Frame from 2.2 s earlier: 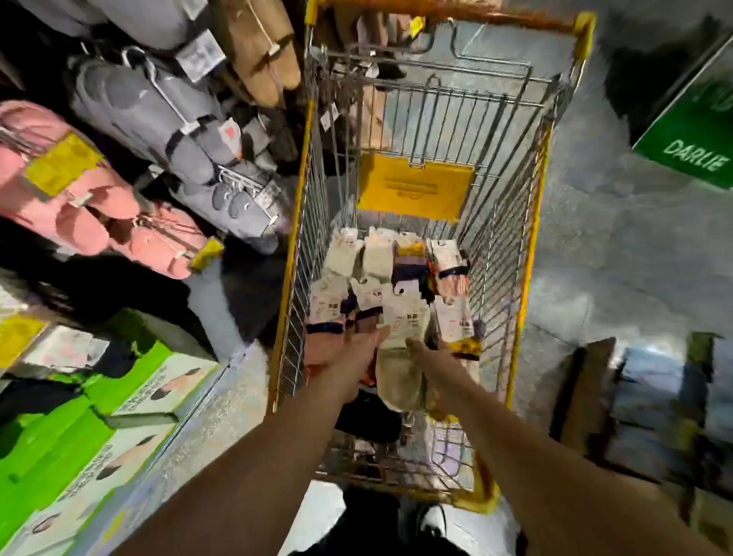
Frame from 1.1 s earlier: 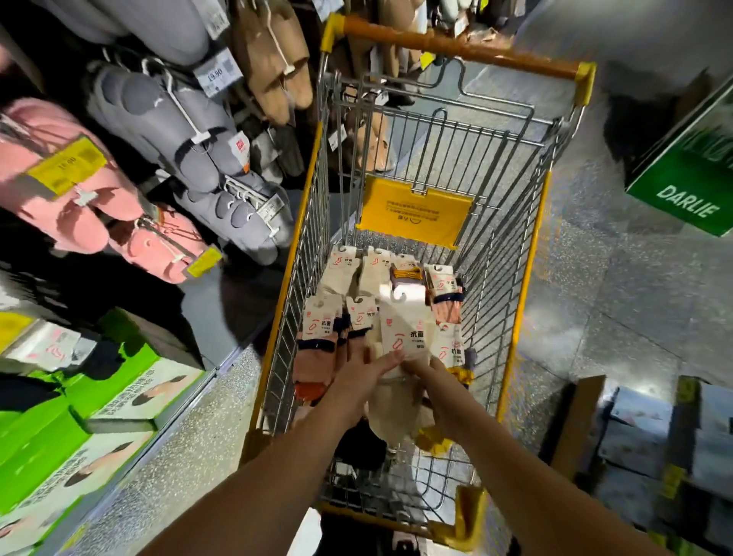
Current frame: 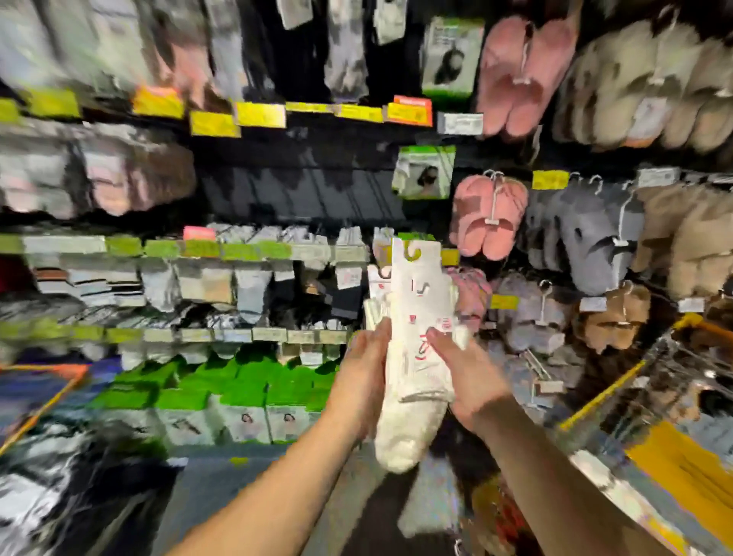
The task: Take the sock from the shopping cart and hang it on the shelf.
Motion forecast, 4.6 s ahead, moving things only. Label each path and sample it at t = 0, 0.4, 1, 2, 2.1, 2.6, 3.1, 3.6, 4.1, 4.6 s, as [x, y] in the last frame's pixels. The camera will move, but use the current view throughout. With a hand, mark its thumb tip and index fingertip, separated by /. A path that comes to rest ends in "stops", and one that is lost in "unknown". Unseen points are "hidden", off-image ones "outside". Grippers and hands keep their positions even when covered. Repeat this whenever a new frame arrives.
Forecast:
cream socks with card label: [410, 361] [189, 334] [138, 265] [83, 202] [78, 200] [74, 185] [80, 186] [84, 190] [97, 197] [102, 199]
cream socks with card label: hidden [144, 303] [92, 232] [117, 171] [108, 166] [98, 154] [122, 159] [129, 152] [60, 119] [60, 119]
left hand: [388, 316]/[395, 327] [164, 287]/[170, 292] [106, 224]/[132, 235] [67, 191]/[76, 187] [59, 187]/[71, 185] [63, 175]/[70, 170] [67, 177]/[74, 169] [74, 181]/[79, 173] [96, 190]/[95, 178] [84, 170]/[98, 179]
right hand: [419, 326]/[419, 324] [202, 305]/[198, 294] [138, 243]/[147, 233] [153, 163]/[150, 162] [145, 153]/[142, 153] [122, 133]/[134, 136] [152, 147]/[151, 151] [159, 155]/[173, 161] [87, 178]/[105, 176] [112, 179]/[119, 173]

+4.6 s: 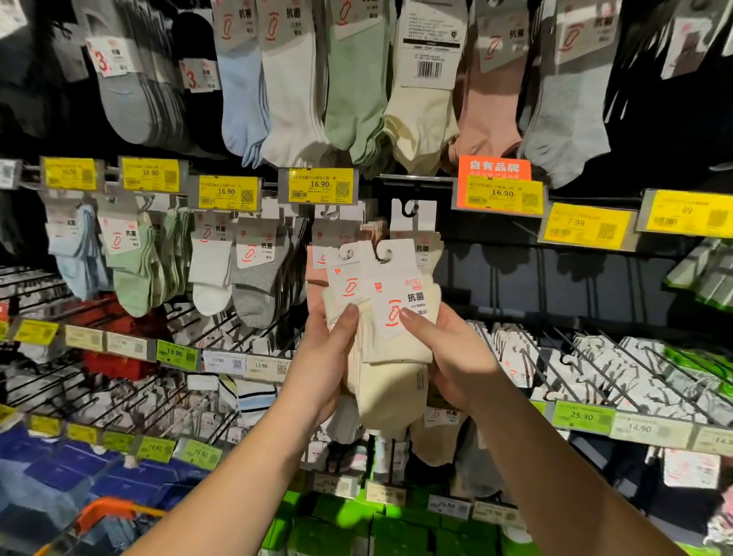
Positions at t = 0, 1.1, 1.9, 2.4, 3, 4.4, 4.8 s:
cream socks with card label: [369, 342] [356, 321] [337, 307] [346, 314] [372, 312] [407, 291] [408, 281]
cream socks with card label: [395, 338] [413, 333] [413, 279] [411, 268] [421, 244] hidden hidden
left hand: [358, 298]/[350, 296] [368, 322]/[350, 291] [338, 309]/[328, 274] [335, 296]/[335, 275] [375, 320]/[365, 282] [399, 267]/[391, 270] [402, 263]/[390, 261]
right hand: [397, 314]/[390, 294] [430, 308]/[413, 299] [427, 250]/[423, 244] [421, 251]/[421, 262] [421, 274]/[392, 296] [419, 266]/[411, 267] [420, 258]/[427, 267]

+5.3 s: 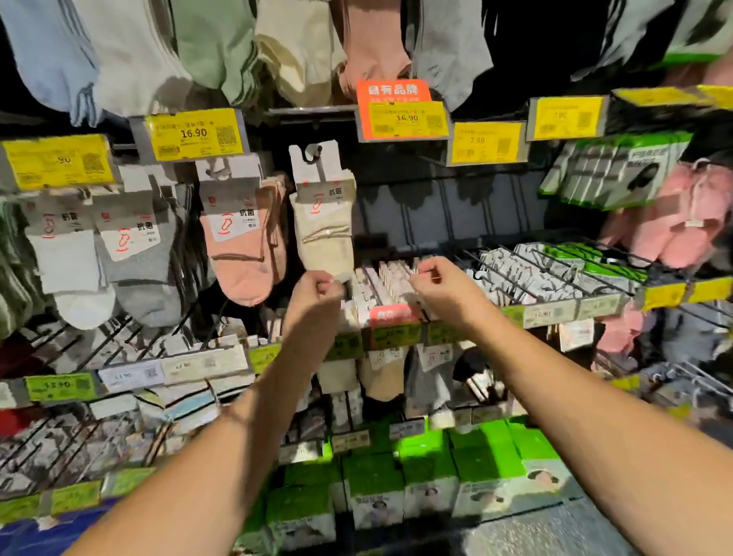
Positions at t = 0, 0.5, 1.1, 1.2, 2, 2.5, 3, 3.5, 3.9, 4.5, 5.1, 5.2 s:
left hand: [339, 281]/[336, 276] [634, 440]/[628, 441] outside outside outside outside outside outside outside outside outside outside
right hand: [414, 279]/[416, 274] [691, 494]/[681, 463] outside outside outside outside outside outside outside outside outside outside

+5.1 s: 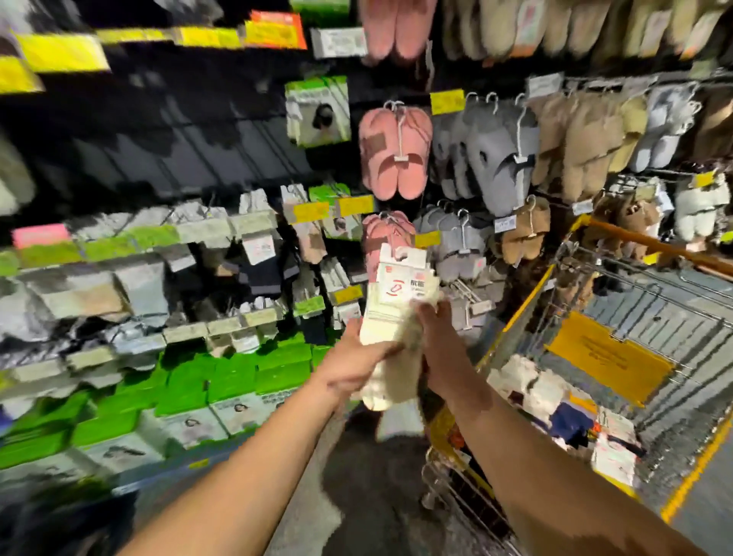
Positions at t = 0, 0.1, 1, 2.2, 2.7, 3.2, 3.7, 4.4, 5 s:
cream socks with card label: [395, 330] [344, 331] outside outside outside outside outside outside outside
left hand: [404, 350]/[392, 326] [352, 353]/[328, 326] outside outside outside outside outside outside outside
right hand: [405, 302]/[407, 292] [346, 299]/[344, 289] outside outside outside outside outside outside outside

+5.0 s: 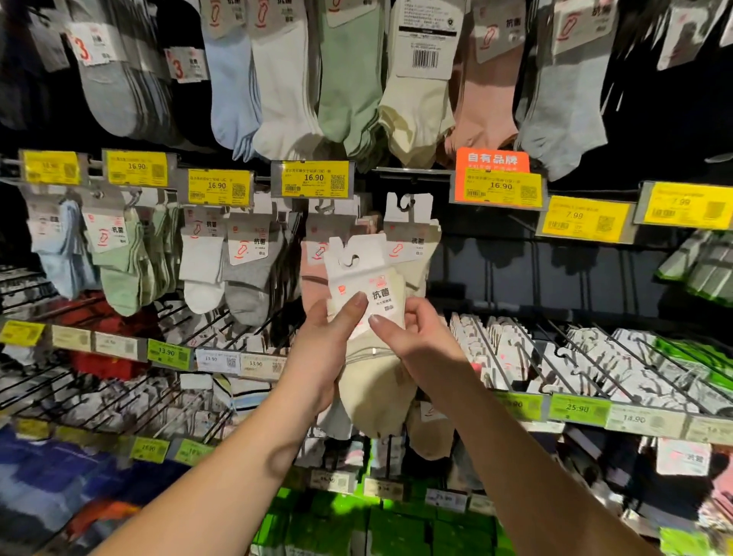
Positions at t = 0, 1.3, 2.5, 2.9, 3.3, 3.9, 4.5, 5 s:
cream socks with card label: [371, 338] [337, 299] [357, 308] [387, 309] [404, 286] [404, 283] [401, 272] [402, 271]
cream socks with card label: hidden [411, 283] [408, 259] [408, 259] hidden hidden hidden hidden
left hand: [360, 296]/[358, 298] [324, 290]/[320, 274] [347, 304]/[342, 285] [375, 299]/[377, 277] [391, 272]/[397, 259] [392, 262]/[386, 264] [381, 276]/[366, 279] [488, 430]/[494, 419]
right hand: [370, 321]/[381, 305] [420, 255]/[416, 247] [431, 269]/[423, 278] [401, 284]/[395, 276] [417, 258]/[417, 251] [422, 257]/[421, 258] [427, 273]/[439, 293] [555, 471]/[548, 461]

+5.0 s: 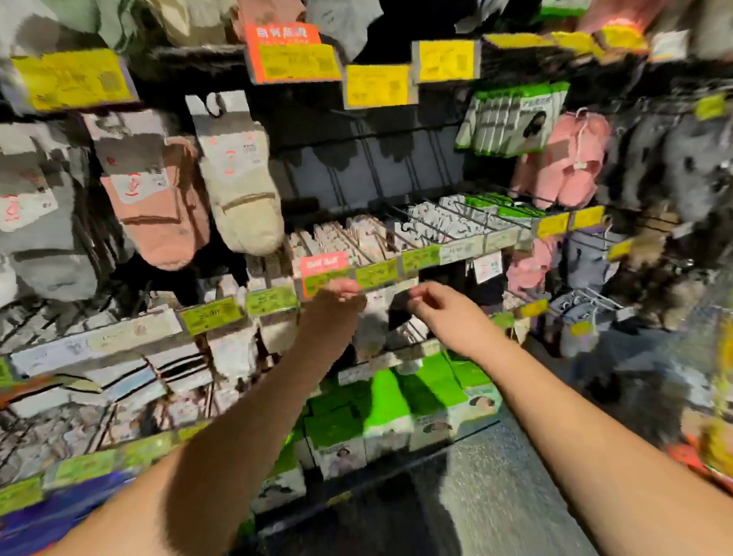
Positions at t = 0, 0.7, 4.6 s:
left hand: [360, 293]/[362, 282] outside outside
right hand: [412, 301]/[408, 298] outside outside

